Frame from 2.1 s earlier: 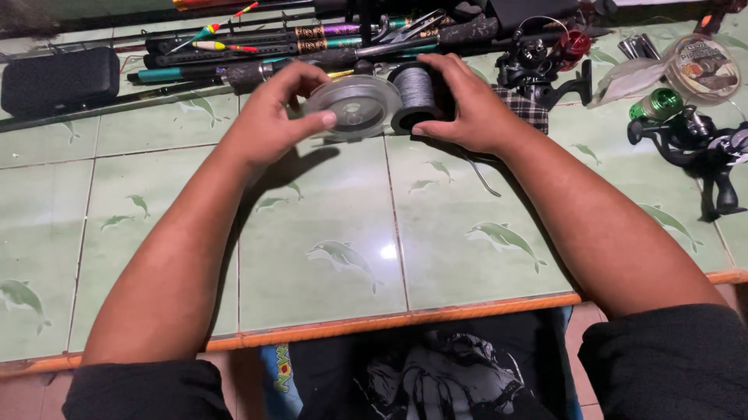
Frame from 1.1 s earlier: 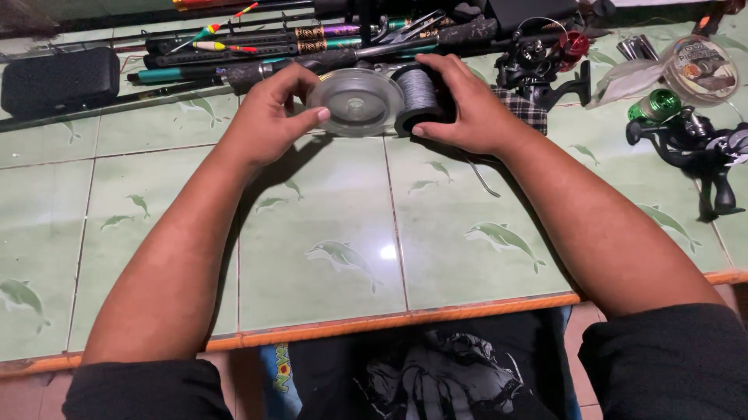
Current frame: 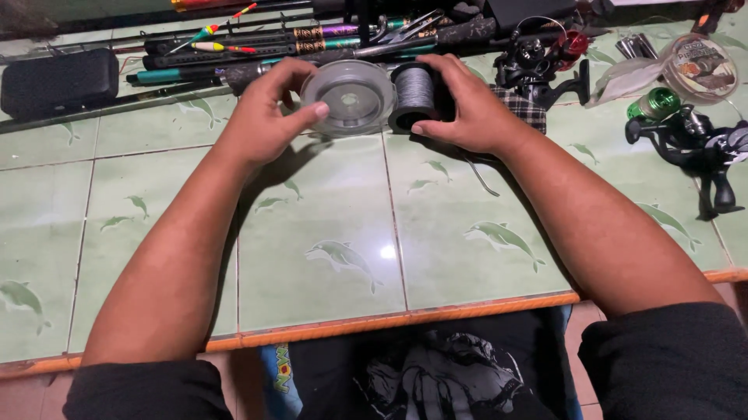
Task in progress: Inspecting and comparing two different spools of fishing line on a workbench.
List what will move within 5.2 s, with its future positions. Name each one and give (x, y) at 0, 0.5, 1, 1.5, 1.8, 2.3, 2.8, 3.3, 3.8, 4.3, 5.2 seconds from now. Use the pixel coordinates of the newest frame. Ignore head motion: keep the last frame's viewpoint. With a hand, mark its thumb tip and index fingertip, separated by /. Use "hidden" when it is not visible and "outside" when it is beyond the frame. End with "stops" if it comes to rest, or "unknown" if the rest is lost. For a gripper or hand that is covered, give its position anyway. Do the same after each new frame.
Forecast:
left hand: (324, 109)/(319, 80) (327, 118)/(319, 100) (324, 101)/(325, 87) (323, 101)/(320, 86) (329, 131)/(335, 91) (332, 130)/(339, 98) (320, 102)/(316, 86) (332, 127)/(327, 106) (320, 112)/(314, 99) (335, 130)/(337, 90) (324, 109)/(324, 90)
right hand: (415, 129)/(418, 60) (416, 126)/(416, 56) (414, 129)/(417, 45) (414, 129)/(416, 55) (415, 130)/(419, 60) (417, 125)/(422, 53) (414, 130)/(420, 58) (413, 129)/(417, 48) (415, 132)/(422, 52) (418, 125)/(415, 51) (415, 130)/(419, 66)

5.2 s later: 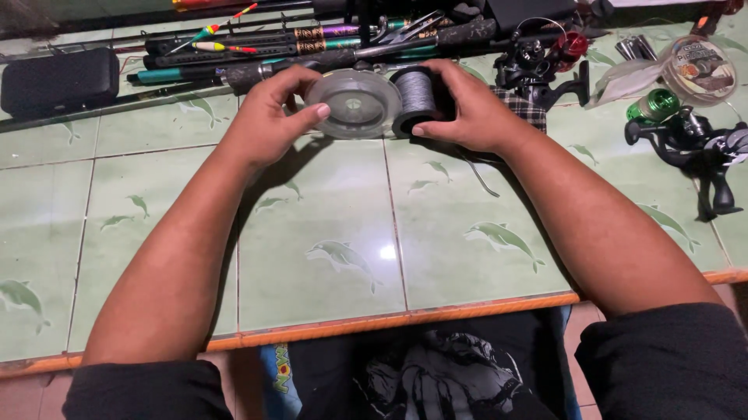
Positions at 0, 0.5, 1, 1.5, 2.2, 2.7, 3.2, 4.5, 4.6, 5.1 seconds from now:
left hand: (326, 109)/(326, 90) (329, 111)/(324, 82) (336, 136)/(344, 98) (335, 131)/(340, 102) (334, 128)/(325, 101) (334, 135)/(337, 101) (331, 129)/(329, 105) (337, 130)/(331, 105) (331, 111)/(324, 87) (332, 113)/(327, 87)

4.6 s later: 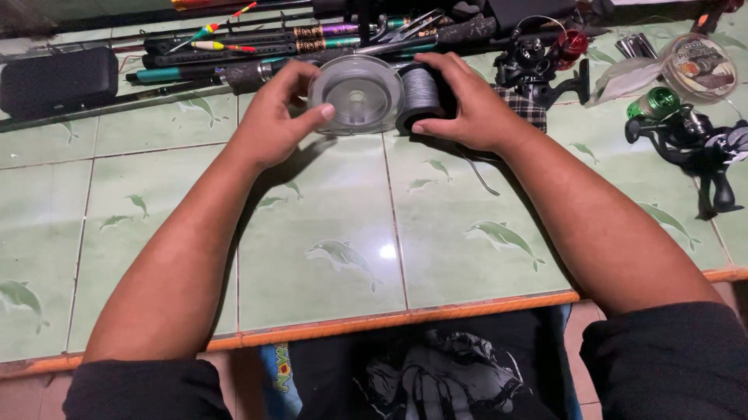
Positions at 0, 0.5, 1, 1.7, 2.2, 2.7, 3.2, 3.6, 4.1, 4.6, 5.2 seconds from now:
left hand: (330, 109)/(323, 85) (331, 111)/(326, 85) (335, 131)/(339, 93) (328, 117)/(317, 101) (319, 96)/(320, 72) (332, 135)/(335, 92) (327, 106)/(328, 93) (338, 111)/(331, 67) (331, 120)/(326, 84) (340, 126)/(330, 92) (334, 111)/(325, 76)

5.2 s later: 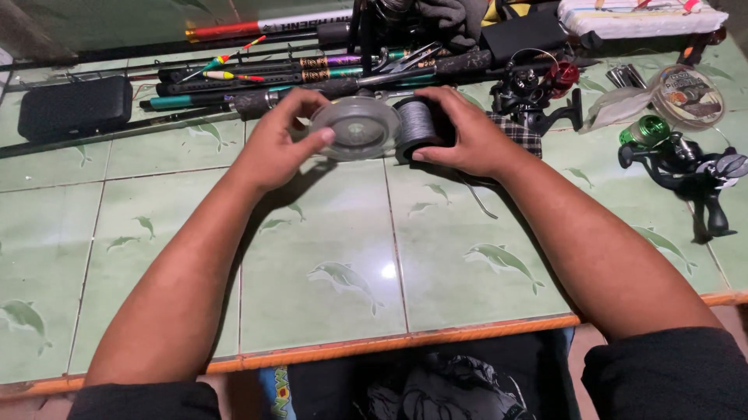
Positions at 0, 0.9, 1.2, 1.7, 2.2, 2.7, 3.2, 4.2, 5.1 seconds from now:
left hand: (336, 138)/(328, 106) (341, 160)/(341, 126) (330, 142)/(326, 120) (321, 133)/(318, 110) (330, 136)/(326, 110) (341, 140)/(335, 95) (338, 160)/(326, 126) (323, 113)/(325, 105) (325, 125)/(327, 75)

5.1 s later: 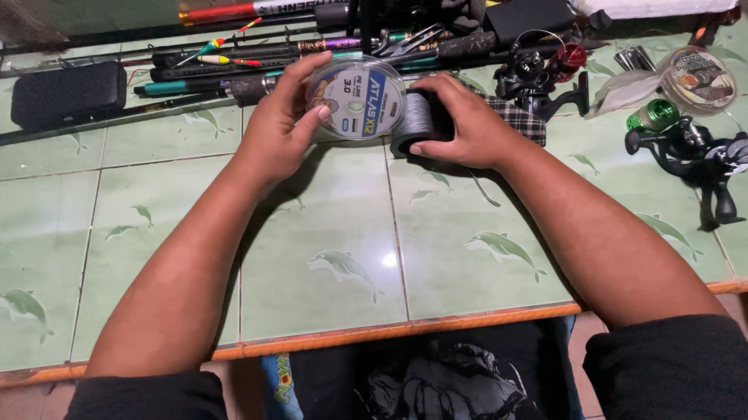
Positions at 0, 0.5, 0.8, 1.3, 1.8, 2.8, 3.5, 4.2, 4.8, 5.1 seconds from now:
clear plastic fishing line spool: (356, 99) (349, 111) (347, 109) (347, 110) (334, 111) (336, 111) (345, 112) (353, 114) (349, 116) (350, 120)
left hand: (325, 111)/(327, 58) (327, 117)/(316, 59) (326, 134)/(330, 69) (316, 126)/(334, 75) (305, 101)/(319, 90) (312, 129)/(304, 109) (314, 117)/(317, 92) (319, 118)/(311, 102) (326, 125)/(317, 101) (337, 150)/(338, 113)
right hand: (414, 149)/(414, 86) (415, 147)/(412, 83) (415, 147)/(412, 84) (415, 148)/(410, 85) (414, 142)/(418, 79) (419, 135)/(418, 72) (416, 145)/(415, 75) stops

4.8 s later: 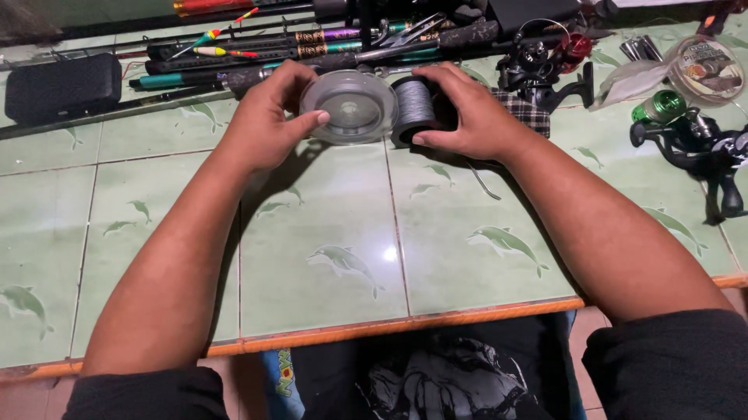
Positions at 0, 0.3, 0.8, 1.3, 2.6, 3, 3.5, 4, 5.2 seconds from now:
left hand: (324, 116)/(315, 92) (336, 143)/(337, 104) (323, 132)/(316, 113) (326, 134)/(313, 117) (340, 147)/(344, 98) (320, 103)/(319, 85) (322, 115)/(309, 97) (326, 103)/(330, 80) (338, 135)/(328, 114)
right hand: (416, 139)/(413, 71) (416, 139)/(412, 69) (416, 141)/(414, 71) (416, 142)/(413, 70) (416, 143)/(415, 76) (417, 138)/(426, 78) (416, 147)/(415, 82) (416, 148)/(411, 83) (417, 150)/(413, 76)

